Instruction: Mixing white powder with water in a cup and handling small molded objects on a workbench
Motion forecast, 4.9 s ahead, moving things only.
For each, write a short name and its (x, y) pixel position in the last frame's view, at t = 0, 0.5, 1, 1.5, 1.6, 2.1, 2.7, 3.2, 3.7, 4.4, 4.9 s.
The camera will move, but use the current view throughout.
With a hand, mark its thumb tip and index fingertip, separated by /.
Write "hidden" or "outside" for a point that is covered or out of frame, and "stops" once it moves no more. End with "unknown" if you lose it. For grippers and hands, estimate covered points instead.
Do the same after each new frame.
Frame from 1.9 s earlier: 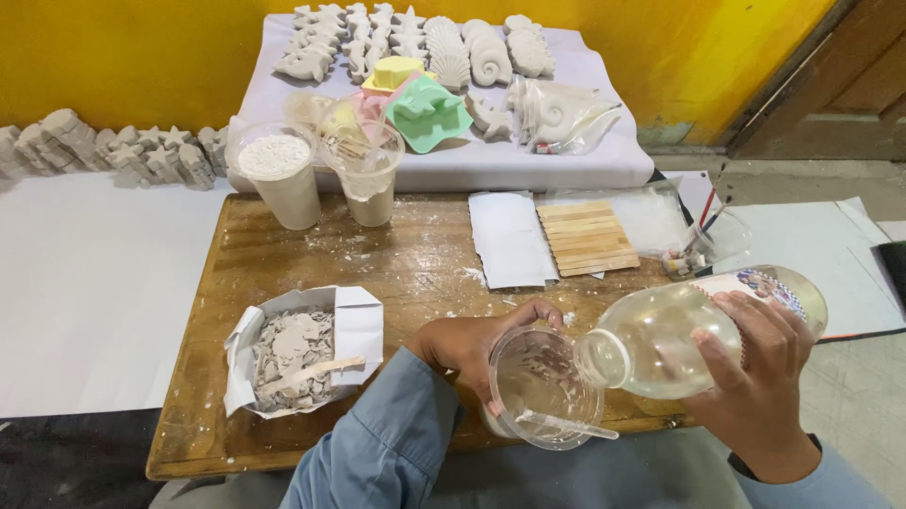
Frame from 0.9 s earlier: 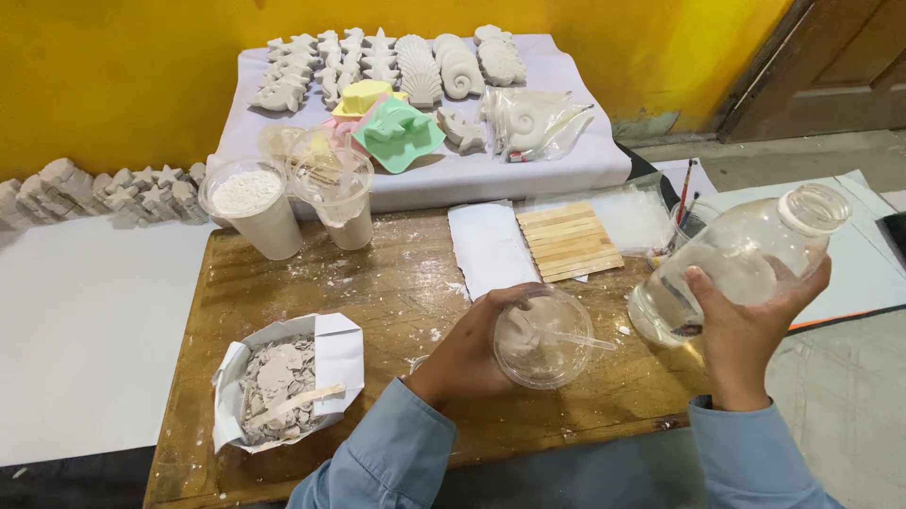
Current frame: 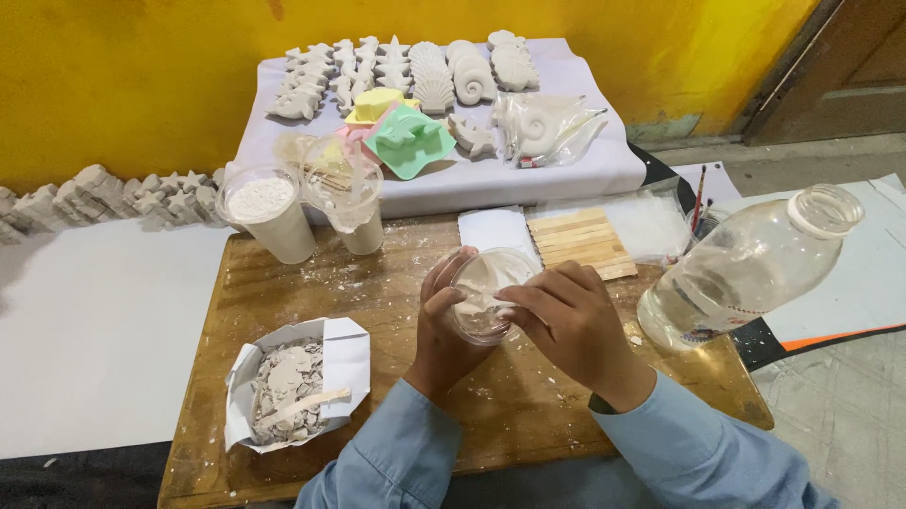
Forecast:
clear plastic spoon coated in paste: (488, 300) (494, 300) (504, 290) (499, 293) (494, 301) (489, 315) (495, 310) (495, 301) (489, 296) (496, 299) (488, 287)
left hand: (518, 309)/(466, 298) (520, 309)/(481, 292) (519, 317)/(485, 287) (523, 324)/(485, 289) (522, 325)/(485, 291) (523, 325)/(485, 287) (515, 330)/(479, 294) stops
right hand: (506, 307)/(505, 294) (506, 302)/(500, 295) (527, 287)/(519, 285) (504, 296)/(502, 289) (497, 301)/(497, 295) (491, 314)/(495, 312) (501, 309)/(503, 309) (503, 300)/(497, 294) (494, 298)/(495, 294) stops

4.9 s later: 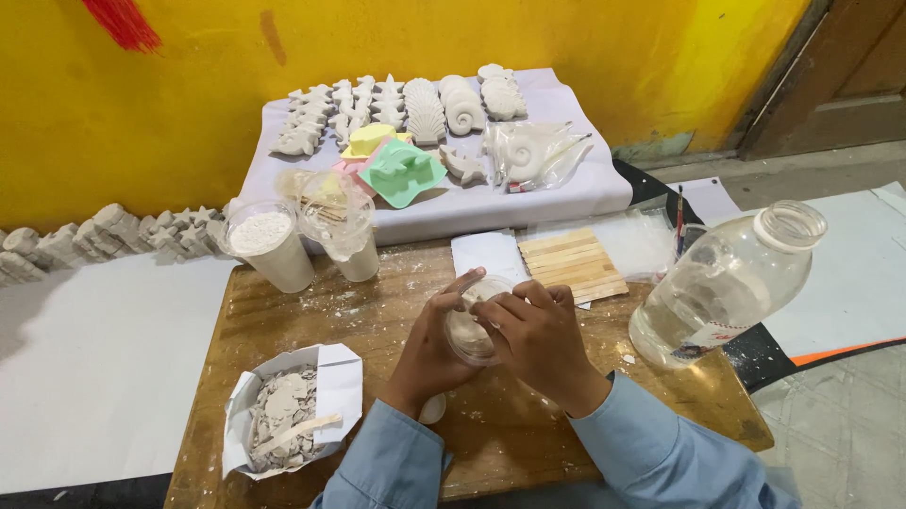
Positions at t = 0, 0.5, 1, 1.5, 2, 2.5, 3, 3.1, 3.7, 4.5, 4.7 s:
left hand: (505, 353)/(467, 317) (506, 350)/(469, 312) (506, 350)/(469, 312) (504, 348)/(470, 311) (504, 348)/(469, 310) (504, 348)/(469, 310) (500, 345)/(469, 294) (501, 343)/(467, 299) (502, 344)/(469, 295) (501, 345)/(468, 296) (494, 333)/(460, 295)

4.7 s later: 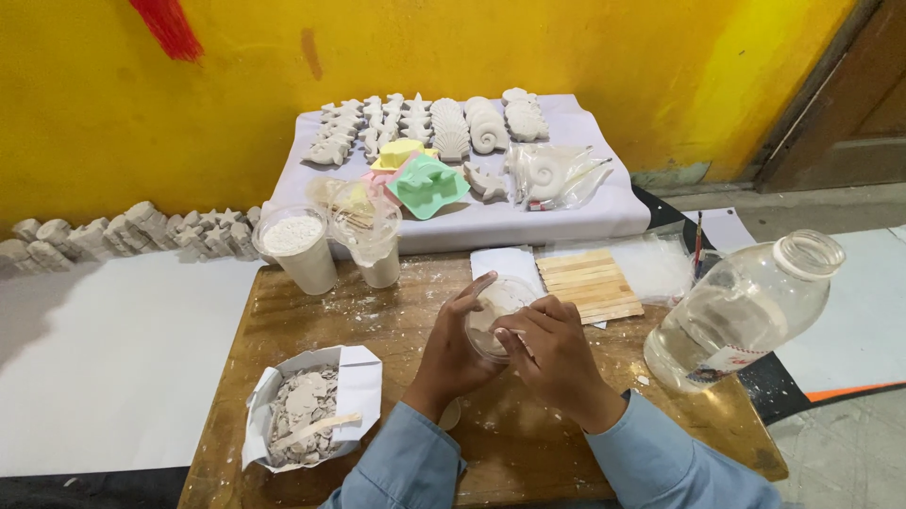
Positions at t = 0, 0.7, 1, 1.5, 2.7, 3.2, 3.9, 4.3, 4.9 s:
clear plastic mixing cup: (500, 320) (458, 315) (460, 304) (450, 301) (434, 294) (435, 291) (454, 303) (473, 314) (499, 326)
clear plastic spoon coated in paste: (495, 331) (464, 291) (458, 290) (455, 278) (438, 265) (435, 267) (464, 290) (478, 322) (514, 336)
clear plastic powder spoon: (374, 235) (373, 219) (370, 225) (395, 208) (473, 238) (462, 201) (389, 226) stops
left hand: (515, 343)/(484, 304) (493, 320)/(436, 307) (494, 315)/(439, 305) (484, 309)/(431, 299) (468, 300)/(395, 280) (466, 298)/(399, 285) (490, 315)/(431, 307) (503, 332)/(452, 311) (526, 352)/(482, 314)
right hand: (503, 335)/(498, 325) (375, 204)/(378, 188) (381, 196)/(384, 207) (422, 165)/(415, 183) (510, 173)/(496, 198) (526, 146)/(502, 165) (524, 233)/(505, 204) (491, 330)/(489, 313) (522, 333)/(518, 331)

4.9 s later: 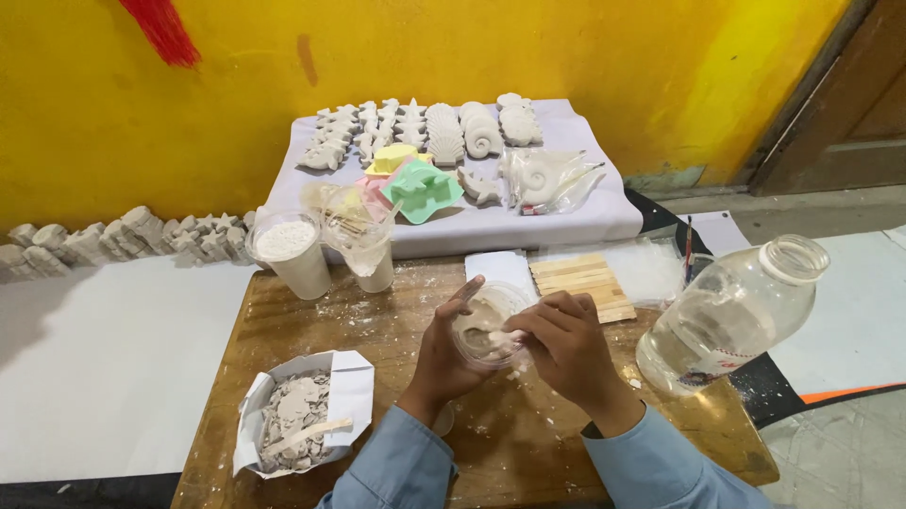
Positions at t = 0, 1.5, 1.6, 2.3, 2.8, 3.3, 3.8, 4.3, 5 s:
clear plastic spoon coated in paste: (504, 336) (500, 338) (495, 321) (496, 319) (493, 329) (492, 329) (493, 315) (490, 322) (491, 326)
right hand: (512, 334)/(508, 331) (499, 332)/(500, 334) stops

